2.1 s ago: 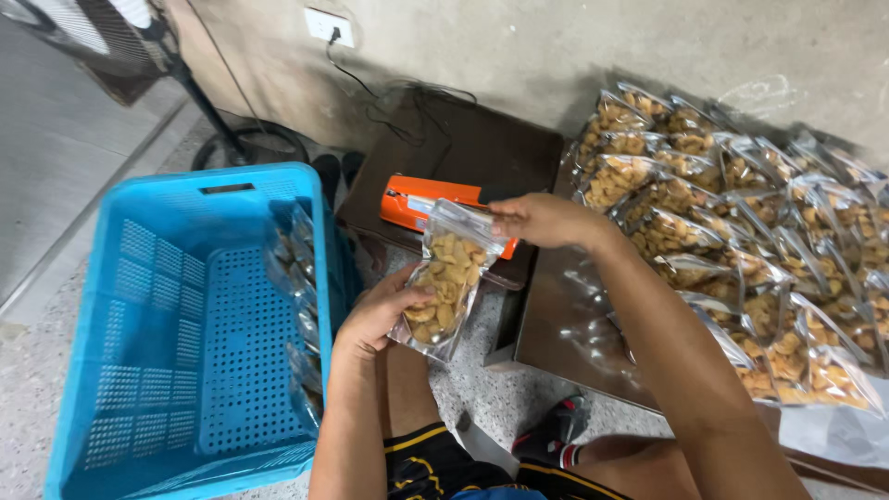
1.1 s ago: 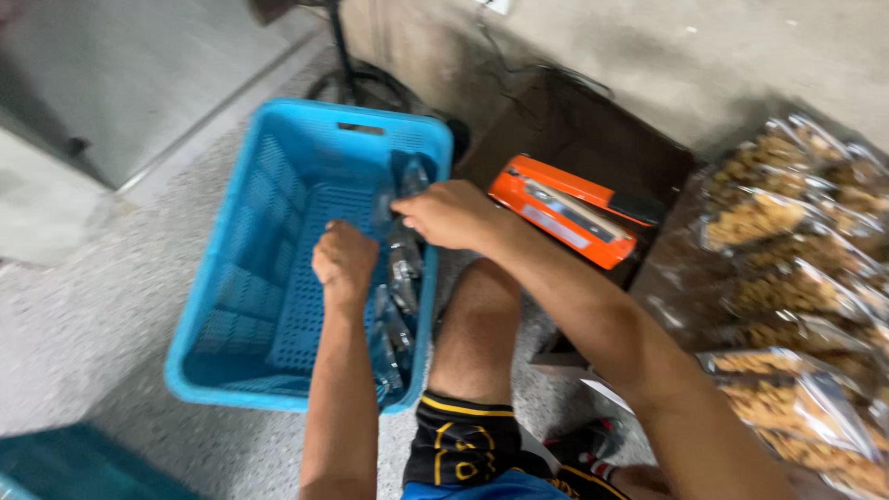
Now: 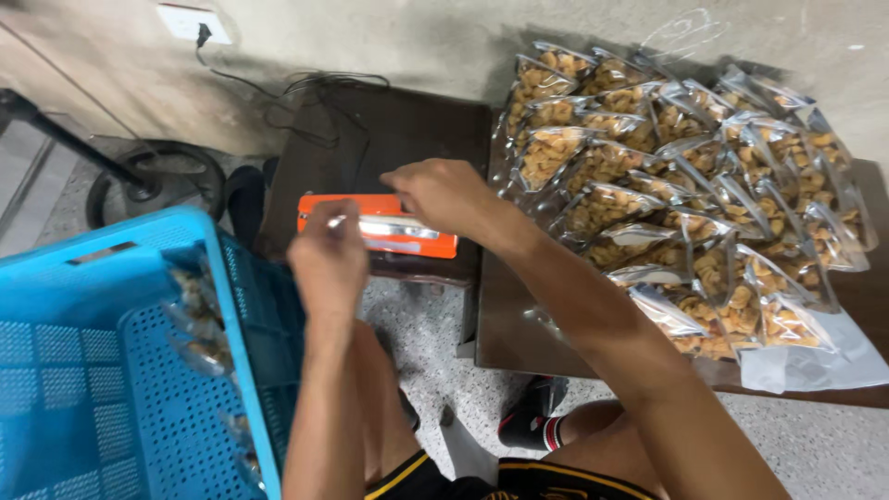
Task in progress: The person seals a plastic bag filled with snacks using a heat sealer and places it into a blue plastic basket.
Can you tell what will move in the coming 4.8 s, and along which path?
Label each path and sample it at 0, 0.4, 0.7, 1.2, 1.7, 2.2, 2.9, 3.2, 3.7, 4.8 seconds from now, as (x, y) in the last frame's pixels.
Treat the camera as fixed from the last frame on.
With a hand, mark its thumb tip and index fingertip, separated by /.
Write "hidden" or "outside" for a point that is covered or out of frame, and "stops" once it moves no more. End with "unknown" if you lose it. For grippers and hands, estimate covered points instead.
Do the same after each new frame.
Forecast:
clear snack bag: (547, 156) (533, 159) (514, 218) (415, 277) (363, 273) (362, 271) (363, 271) (367, 281) (333, 357) (201, 378)
orange heat sealer: (379, 225) (379, 225) (379, 225) (379, 225) (360, 229) (362, 226) (363, 225) (358, 228) stops
left hand: (350, 208)/(348, 206) (475, 227)/(474, 220) (491, 256)/(468, 214) (404, 268)/(416, 278) (351, 249)/(371, 258) (349, 249)/(366, 256) (351, 248)/(366, 256) (355, 267)/(371, 266) (316, 382)/(317, 326) (200, 368)/(194, 381)
right hand: (404, 198)/(390, 178) (557, 137)/(555, 135) (546, 181)/(543, 181) (465, 223)/(435, 178) (453, 238)/(417, 202) (456, 245)/(420, 207) (459, 246)/(421, 206) (460, 232)/(418, 195) (375, 269)/(370, 267) (199, 359)/(171, 344)

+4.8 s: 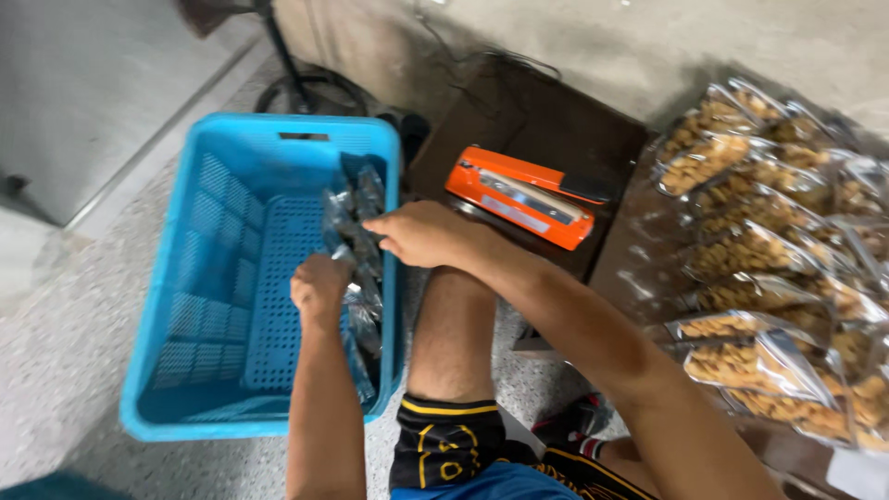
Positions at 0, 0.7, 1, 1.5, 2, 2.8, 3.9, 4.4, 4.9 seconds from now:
clear snack bag: (702, 162) (702, 162) (706, 181) (663, 222) (559, 270) (512, 246) (512, 243) (525, 276) (422, 271)
left hand: (344, 263)/(332, 272) (537, 192)/(537, 184) (622, 196)/(624, 190) (635, 247)/(636, 216) (571, 261)/(573, 256) (516, 222)/(527, 230) (515, 221)/(525, 229) (523, 265)/(537, 264) (397, 265)/(364, 190)
right hand: (384, 247)/(367, 227) (550, 187)/(534, 166) (749, 165)/(740, 148) (714, 195)/(708, 196) (627, 216)/(622, 174) (608, 239)/(591, 197) (602, 241)/(588, 197) (603, 221)/(609, 168) (445, 233)/(426, 221)

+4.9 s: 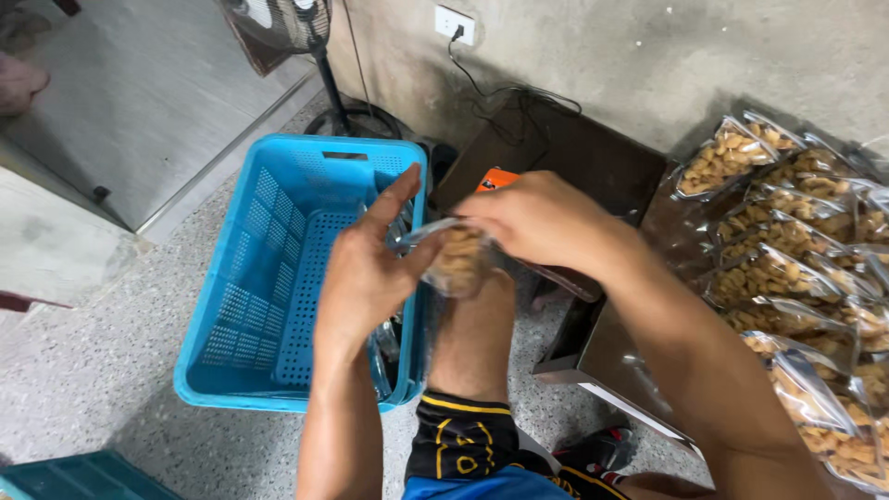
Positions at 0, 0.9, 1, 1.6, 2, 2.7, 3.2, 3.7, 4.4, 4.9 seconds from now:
clear snack bag: (456, 257) (360, 328) (355, 335) (360, 326) stops
clear snack bag: (771, 343) (771, 343) (771, 343) (771, 343) (740, 348) (572, 276) (545, 250) (544, 248) (545, 248) (550, 253)
orange heat sealer: (500, 183) (500, 183) (500, 183) (500, 183) (500, 183) (500, 183) (574, 202) (561, 205) (551, 212) (550, 213)
left hand: (436, 244)/(414, 179) (361, 297)/(358, 305) (351, 295)/(342, 307) (598, 290)/(588, 282) (672, 339)/(666, 321) (574, 265)/(567, 276) (534, 240)/(541, 249) (534, 239)/(541, 248) (535, 239)/(540, 249) (538, 248)/(544, 253)
right hand: (479, 224)/(462, 213) (347, 297)/(334, 281) (356, 309)/(336, 287) (695, 312)/(690, 273) (773, 349)/(783, 349) (655, 238)/(651, 191) (636, 256)/(617, 211) (630, 261)/(611, 218) (631, 264)/(611, 217) (647, 254)/(627, 205)

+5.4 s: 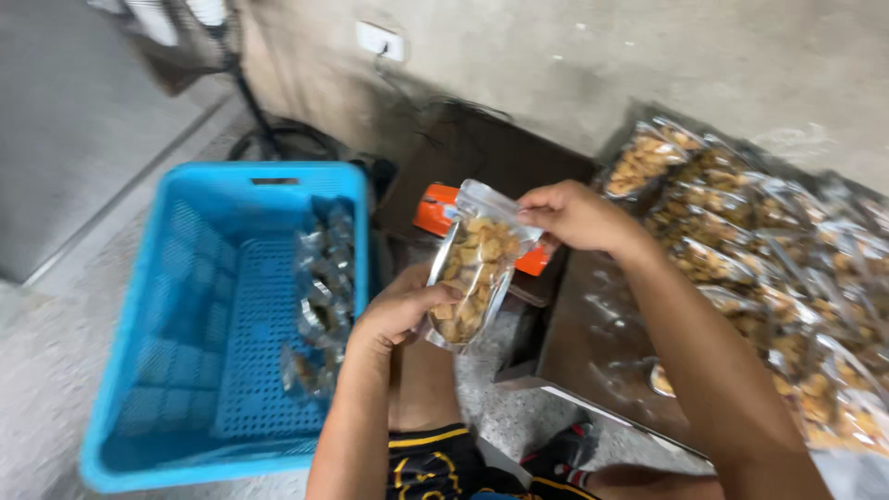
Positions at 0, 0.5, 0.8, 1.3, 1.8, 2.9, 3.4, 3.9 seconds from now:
clear snack bag: (475, 268) (248, 294) (229, 336) (288, 384) (305, 376) (287, 389) stops
clear snack bag: (692, 298) (692, 298) (692, 298) (692, 298) (692, 298) (688, 315) (560, 304) (485, 262)
left hand: (458, 295)/(473, 266) (228, 278)/(199, 247) (192, 315)/(186, 317) (269, 375)/(260, 373) (297, 361)/(284, 348) (681, 312)/(677, 275) (583, 301)/(576, 280) (486, 240)/(499, 244)
right hand: (519, 219)/(512, 220) (244, 248)/(226, 244) (205, 318)/(195, 314) (294, 366)/(295, 362) (296, 349)/(293, 347) (732, 308)/(731, 304) (623, 248)/(616, 214) (577, 247)/(562, 205)

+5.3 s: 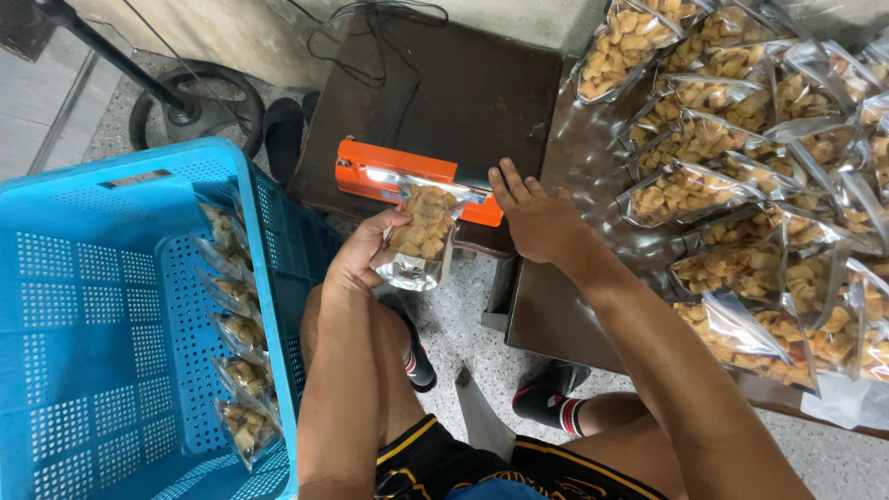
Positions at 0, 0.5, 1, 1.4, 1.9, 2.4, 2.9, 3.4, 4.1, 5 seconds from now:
clear snack bag: (420, 233) (421, 236) (414, 282) (226, 325) (93, 311) (168, 242) (180, 239) (193, 235) stops
clear snack bag: (733, 331) (733, 331) (733, 331) (733, 331) (733, 331) (733, 331) (733, 331) (733, 331) (545, 272) (439, 235)
left hand: (406, 216)/(425, 205) (404, 218)/(423, 214) (390, 302)/(415, 260) (195, 344)/(114, 246) (29, 283)/(46, 284) (171, 228)/(176, 237) (176, 206)/(165, 196) (587, 240)/(576, 228) (540, 298)/(546, 257) (431, 223)/(442, 220)
right hand: (521, 222)/(494, 170) (525, 222)/(490, 171) (474, 225)/(469, 190) (245, 262)/(225, 251) (101, 265)/(37, 237) (171, 247)/(144, 230) (209, 253)/(138, 212) (686, 287)/(695, 276) (583, 215)/(573, 191) (520, 189)/(489, 141)

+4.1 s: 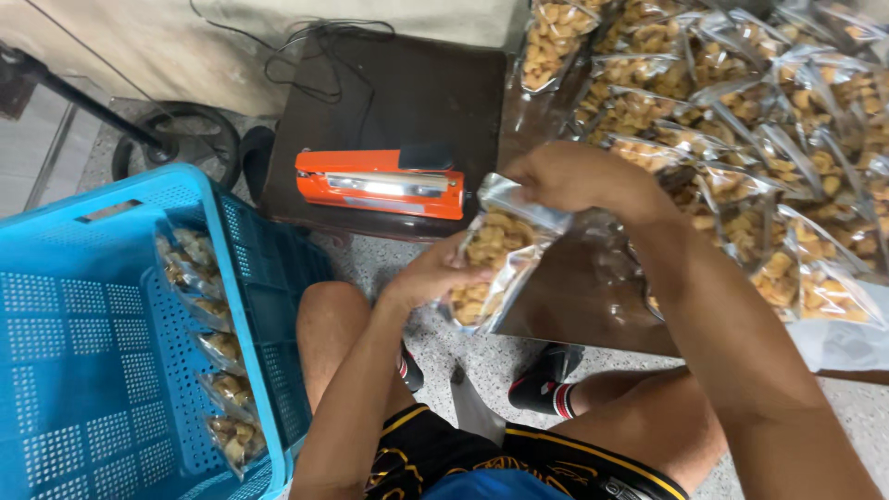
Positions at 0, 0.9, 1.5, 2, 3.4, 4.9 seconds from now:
clear snack bag: (497, 257) (403, 238) (390, 239) (388, 240) (412, 255) (189, 310)
orange heat sealer: (381, 183) (374, 185) (375, 185) (376, 188) (361, 178) (361, 178)
left hand: (491, 280)/(497, 243) (385, 223)/(398, 220) (371, 220)/(387, 227) (369, 221)/(387, 225) (389, 266)/(403, 237) (171, 314)/(162, 323)
right hand: (521, 197)/(512, 177) (466, 182)/(430, 140) (469, 183)/(433, 144) (472, 189)/(434, 152) (460, 179)/(442, 132) (152, 306)/(161, 303)

